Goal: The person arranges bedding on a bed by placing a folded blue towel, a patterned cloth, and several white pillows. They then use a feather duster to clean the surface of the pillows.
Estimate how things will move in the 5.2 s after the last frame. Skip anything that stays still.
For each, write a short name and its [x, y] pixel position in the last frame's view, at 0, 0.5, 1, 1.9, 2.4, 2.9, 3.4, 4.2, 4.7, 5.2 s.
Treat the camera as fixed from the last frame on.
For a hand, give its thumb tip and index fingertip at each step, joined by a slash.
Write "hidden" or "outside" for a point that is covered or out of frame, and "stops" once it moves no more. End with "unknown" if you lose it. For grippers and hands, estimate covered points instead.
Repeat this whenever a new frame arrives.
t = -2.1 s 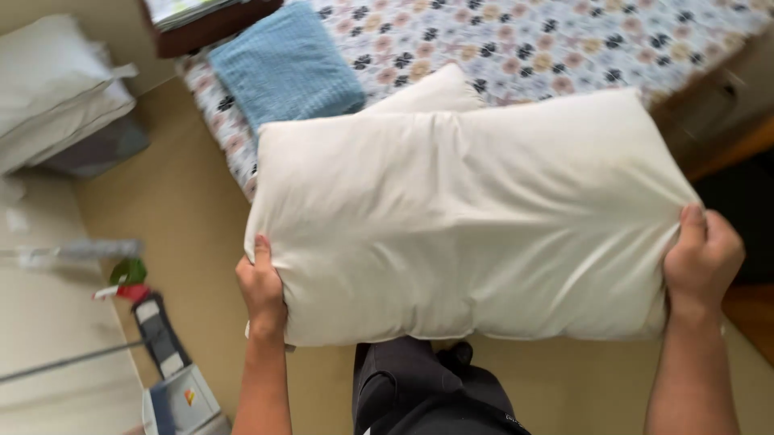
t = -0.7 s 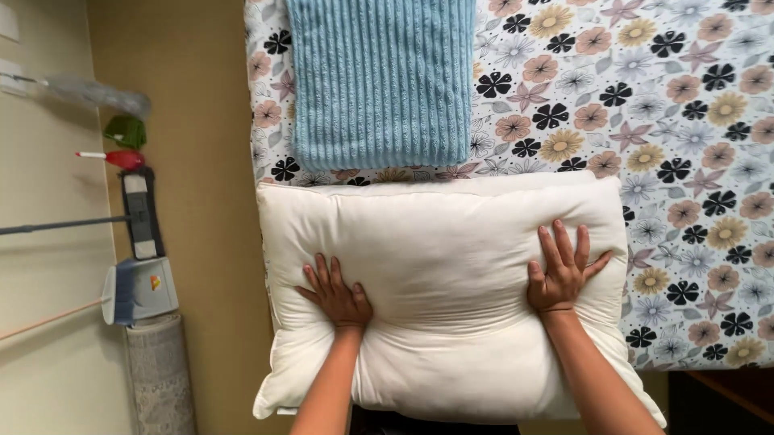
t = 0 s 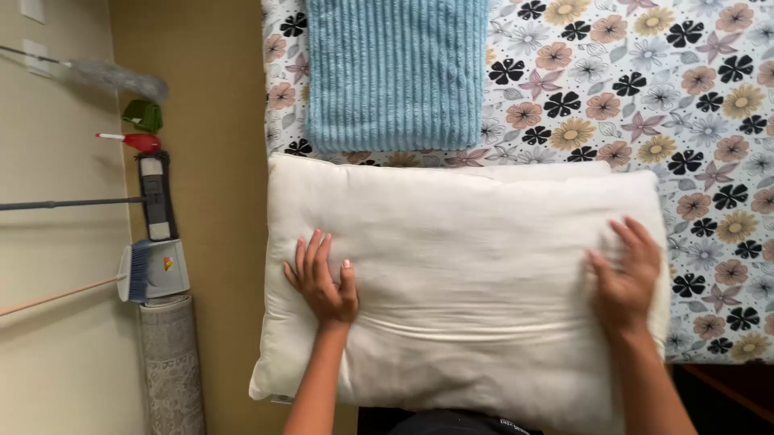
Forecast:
cream satin pillow: [460, 290] [464, 296] [464, 310] [468, 278] [469, 290] [379, 230] stops
left hand: [342, 264]/[324, 237] [240, 244]/[253, 238] [235, 258]/[261, 249] [243, 304]/[229, 280] [240, 329]/[231, 306] outside/[236, 421] outside outside outside outside

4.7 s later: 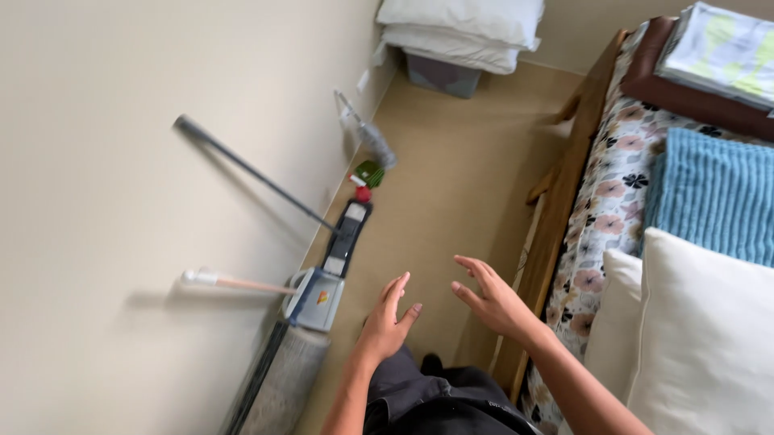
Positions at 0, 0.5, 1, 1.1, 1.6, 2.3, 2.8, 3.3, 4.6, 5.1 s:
white pillow with dark piping: [462, 16] [462, 16] [462, 16] [462, 16] [462, 16] [466, 33] [477, 7] [505, 95] [455, 428] outside
left hand: [418, 305]/[405, 272] [419, 163]/[419, 155] [468, 77]/[467, 73] [470, 70]/[468, 69] [426, 47]/[418, 50] [400, 42]/[390, 56] outside [559, 31]/[550, 52] [625, 408]/[607, 395] outside
right hand: [454, 286]/[457, 258] [471, 157]/[480, 148] [504, 87]/[509, 91] [507, 72]/[512, 77] [510, 34]/[511, 45] [524, 34]/[526, 57] [543, 56]/[531, 74] [430, 198]/[431, 207] outside outside

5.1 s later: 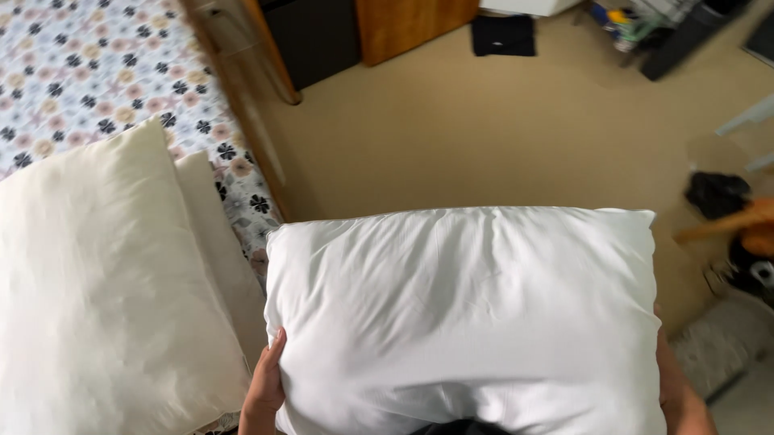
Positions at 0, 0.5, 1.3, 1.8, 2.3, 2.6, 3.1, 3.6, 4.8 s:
white pillow with dark piping: [466, 324] [393, 125] [260, 10] [168, 41] [115, 104] [116, 113] [132, 114] [110, 111] [111, 95]
left hand: [280, 329]/[294, 329] [268, 187]/[285, 196] [211, 132]/[220, 137] [143, 142]/[153, 157] [143, 166]/[153, 188] [143, 174]/[152, 191] [130, 198]/[153, 212] [126, 166]/[136, 184] [252, 126]/[257, 144]
right hand: [716, 338]/[680, 337] [539, 78]/[531, 100] outside outside/[149, 16] [131, 69]/[150, 81] [128, 83]/[147, 96] [121, 85]/[145, 100] [129, 82]/[146, 93] [197, 123]/[207, 127]

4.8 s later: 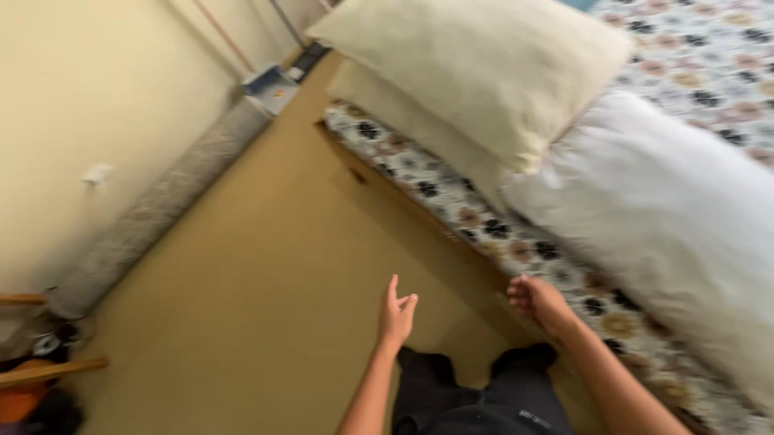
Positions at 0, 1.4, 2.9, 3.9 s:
left hand: [410, 291]/[390, 270] [176, 87]/[179, 83] outside outside
right hand: [521, 275]/[509, 281] [217, 55]/[225, 65] outside outside

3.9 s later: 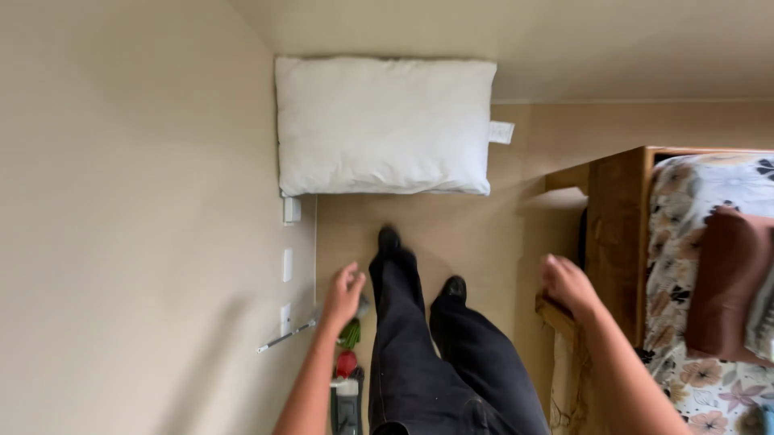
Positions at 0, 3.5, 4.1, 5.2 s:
white pillow with a tag: [385, 126] outside outside outside
left hand: [363, 274]/[354, 263] outside outside outside
right hand: [547, 263]/[542, 270] outside outside outside

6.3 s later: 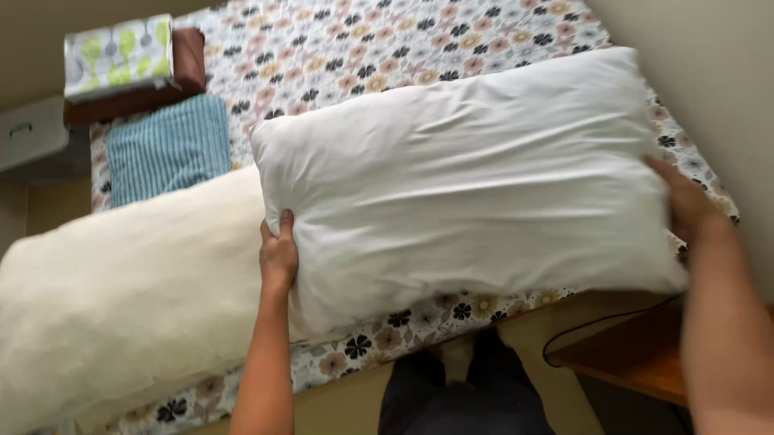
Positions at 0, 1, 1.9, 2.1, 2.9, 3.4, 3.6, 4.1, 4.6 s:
cream satin pillow: [127, 302] [127, 302] [127, 302] [127, 302] [127, 302] [88, 304] [87, 317] [107, 344] [61, 335]
white pillow with a tag: [466, 193] [444, 256] [427, 209] [394, 202] stops
left hand: [291, 217]/[279, 220] [322, 217]/[303, 203] [225, 375]/[187, 386] [298, 426]/outside outside outside outside outside/[2, 417] outside
right hand: [647, 161]/[625, 172] [471, 160]/[473, 143] [536, 172]/[540, 150] [488, 213]/[492, 188] [226, 307]/[239, 272] [205, 240]/[224, 233] [177, 250]/[208, 232] [215, 283]/[249, 268] [162, 297]/[199, 266]

